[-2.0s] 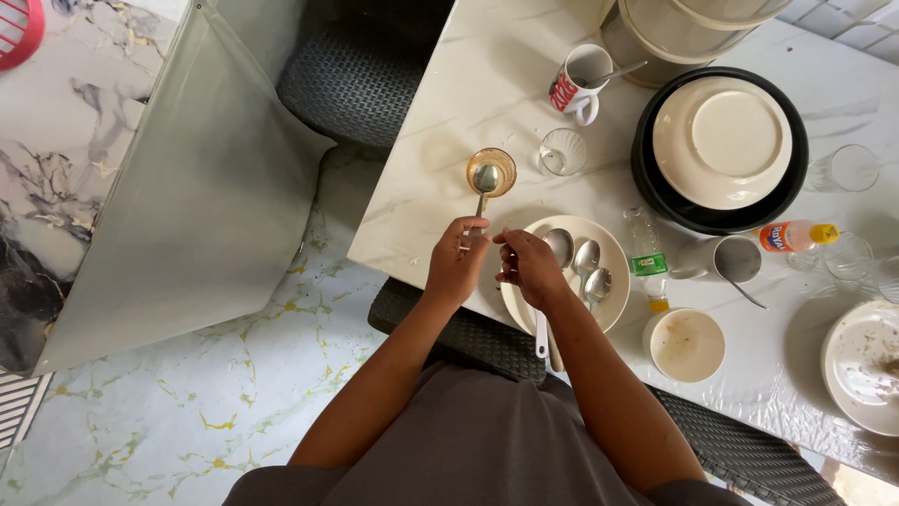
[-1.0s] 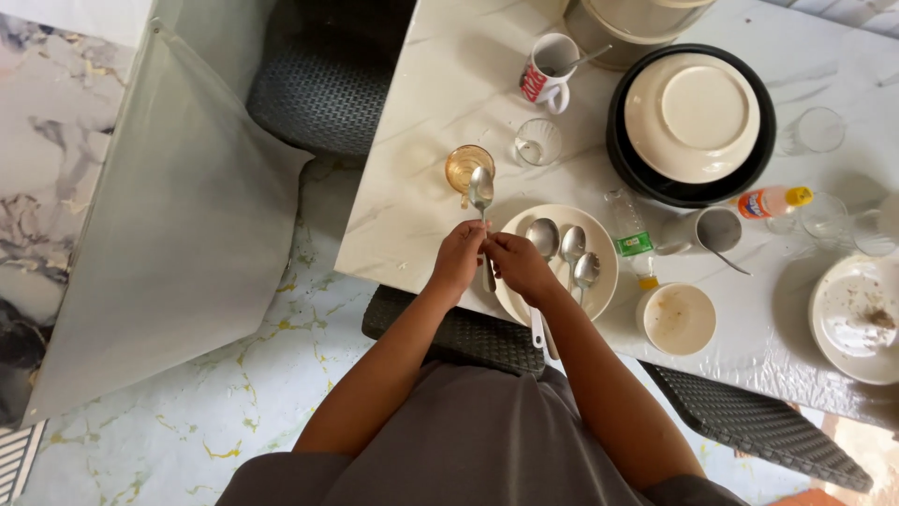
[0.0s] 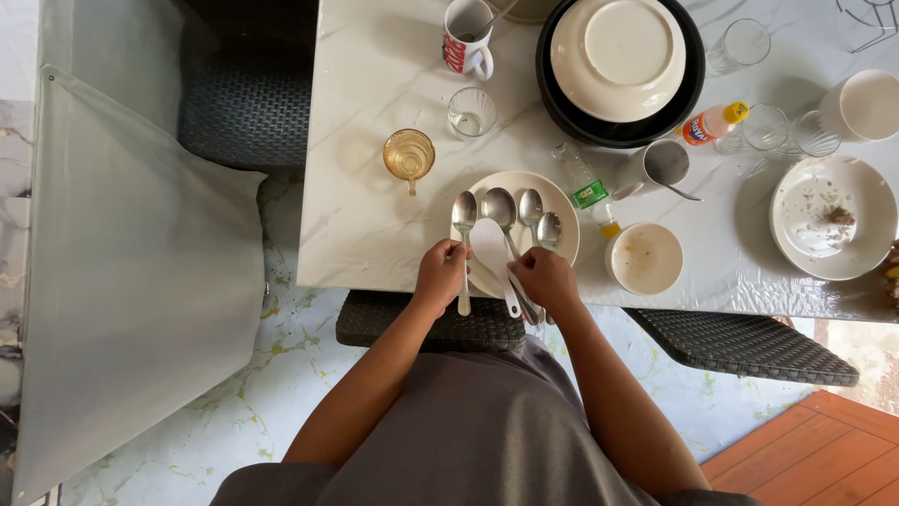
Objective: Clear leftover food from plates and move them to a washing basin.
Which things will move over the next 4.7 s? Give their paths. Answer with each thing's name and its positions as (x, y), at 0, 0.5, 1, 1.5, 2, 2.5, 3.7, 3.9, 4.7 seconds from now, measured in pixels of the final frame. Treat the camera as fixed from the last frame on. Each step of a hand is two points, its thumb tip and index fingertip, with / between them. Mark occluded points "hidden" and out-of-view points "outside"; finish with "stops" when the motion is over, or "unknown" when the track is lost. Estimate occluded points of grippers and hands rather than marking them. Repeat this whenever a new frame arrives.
steel tablespoon: (465, 239) (497, 241) (543, 246) (539, 237) stops
white plastic rice paddle: (496, 259) (521, 260) (521, 260) (521, 260) (505, 254) (481, 255) (486, 237) stops
steel spork: (548, 242) (556, 255) (581, 255) (581, 251) (559, 249) (553, 257) (558, 238) stops
short clear ribbed glass: (471, 114) (471, 114) (471, 114) (471, 114) (471, 114) (471, 114) (479, 109) (477, 118) (474, 141)
white Coca-Cola mug: (466, 35) (466, 35) (466, 35) (466, 35) (466, 35) (466, 35) (466, 35) (473, 44) (506, 101)
long-handled steel spoon: (496, 17) (496, 17) (496, 17) (496, 17) (496, 17) (496, 17) (496, 17) (496, 21) (529, 92)
left hand: (467, 247)/(473, 254) (505, 251)/(505, 258) (563, 260)/(562, 265) (552, 279)/(542, 272) (523, 285)/(490, 256) (472, 278)/(451, 257) (498, 126)/(454, 73) (494, 132)/(454, 83) (482, 160)/(463, 99)
right hand: (510, 266)/(525, 269) (551, 274)/(571, 281) (580, 272)/(578, 281) (593, 272)/(586, 279) (560, 269)/(560, 265) (545, 289)/(562, 271) (493, 67)/(501, 58) (483, 70)/(485, 69) (507, 133)/(516, 135)

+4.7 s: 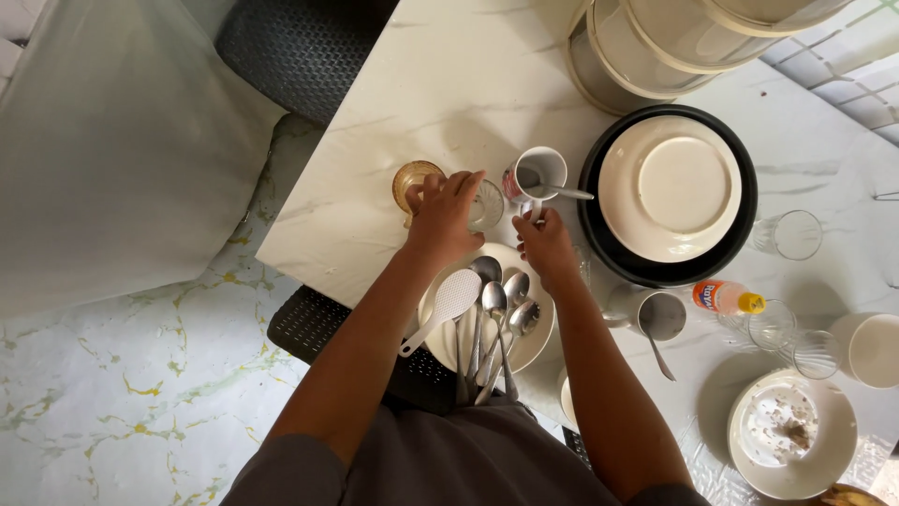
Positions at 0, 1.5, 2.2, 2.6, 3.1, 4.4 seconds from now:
short clear ribbed glass: (482, 205) (500, 212) stops
white Coca-Cola mug: (534, 177) (558, 191) stops
long-handled steel spoon: (556, 190) (480, 337) (498, 346) (497, 327) stops
clear bottle with green label: (582, 267) (582, 267) (582, 267) (582, 267) (586, 264) (631, 357)
small bottle with orange label: (722, 298) (722, 298) (722, 298) (722, 298) (722, 298) (704, 392)
left hand: (475, 240)/(483, 173) (494, 351)/(479, 320) (521, 377)/(513, 339) (590, 371)/(600, 348) (607, 336)/(608, 337) (657, 439)/(695, 435)
right hand: (515, 218)/(525, 222) (510, 378)/(493, 386) (556, 409)/(551, 406) (643, 409)/(636, 409) (721, 355)/(718, 356) (730, 427)/(746, 425)

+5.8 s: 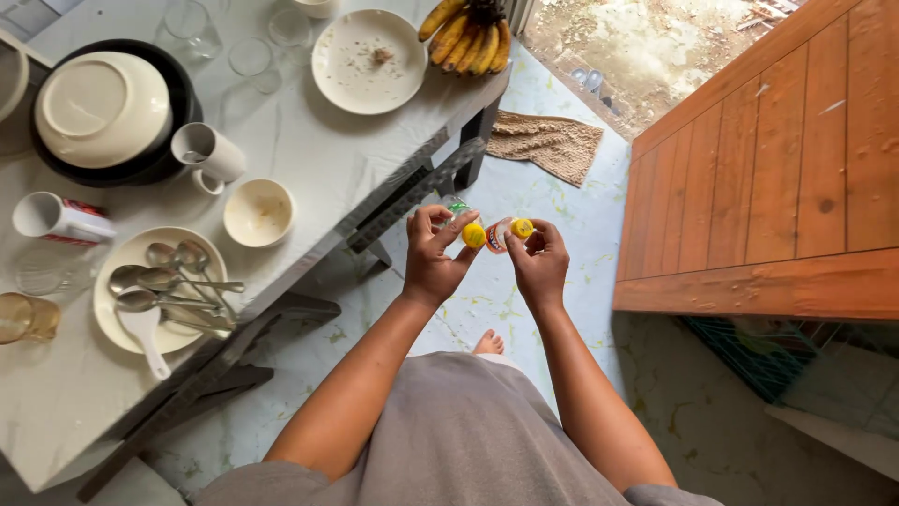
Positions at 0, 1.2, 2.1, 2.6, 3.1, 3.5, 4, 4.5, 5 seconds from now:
clear bottle with green label: (458, 216) (573, 95) (566, 12) outside outside outside outside outside outside
small bottle with orange label: (503, 235) (622, 104) outside outside outside outside outside outside outside
left hand: (481, 246)/(478, 213) (606, 90)/(603, 62) outside outside outside outside outside outside outside
right hand: (508, 233)/(524, 227) (634, 95)/(645, 88) outside outside outside outside outside outside outside

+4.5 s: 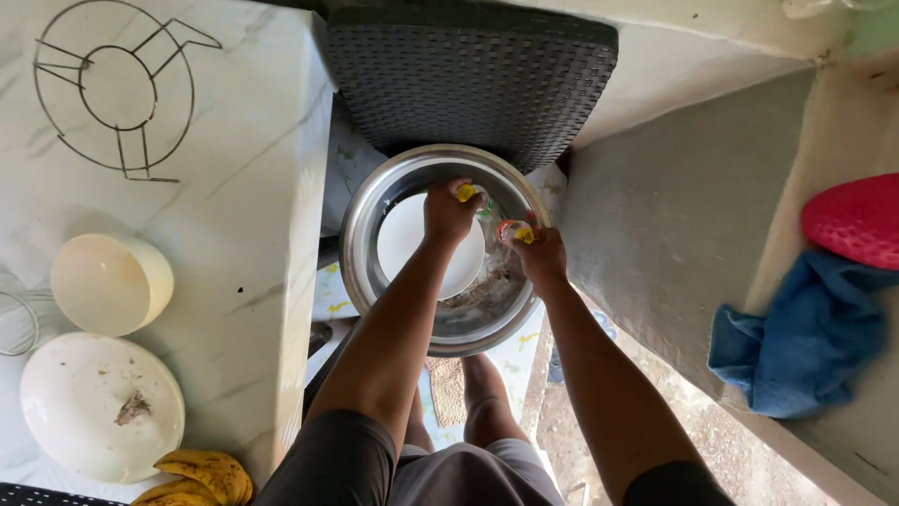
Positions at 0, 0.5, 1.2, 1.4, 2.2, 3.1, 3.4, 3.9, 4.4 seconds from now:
clear bottle with green label: (483, 207) (402, 184) stops
small bottle with orange label: (513, 232) (483, 193) stops
left hand: (483, 195)/(467, 181) (457, 211)/(448, 194) (422, 313)/(404, 284) (405, 381)/(387, 344) outside outside outside outside outside
right hand: (510, 240)/(532, 233) (505, 248)/(513, 234) (517, 334)/(526, 316) (507, 391)/(514, 375) outside outside outside outside outside

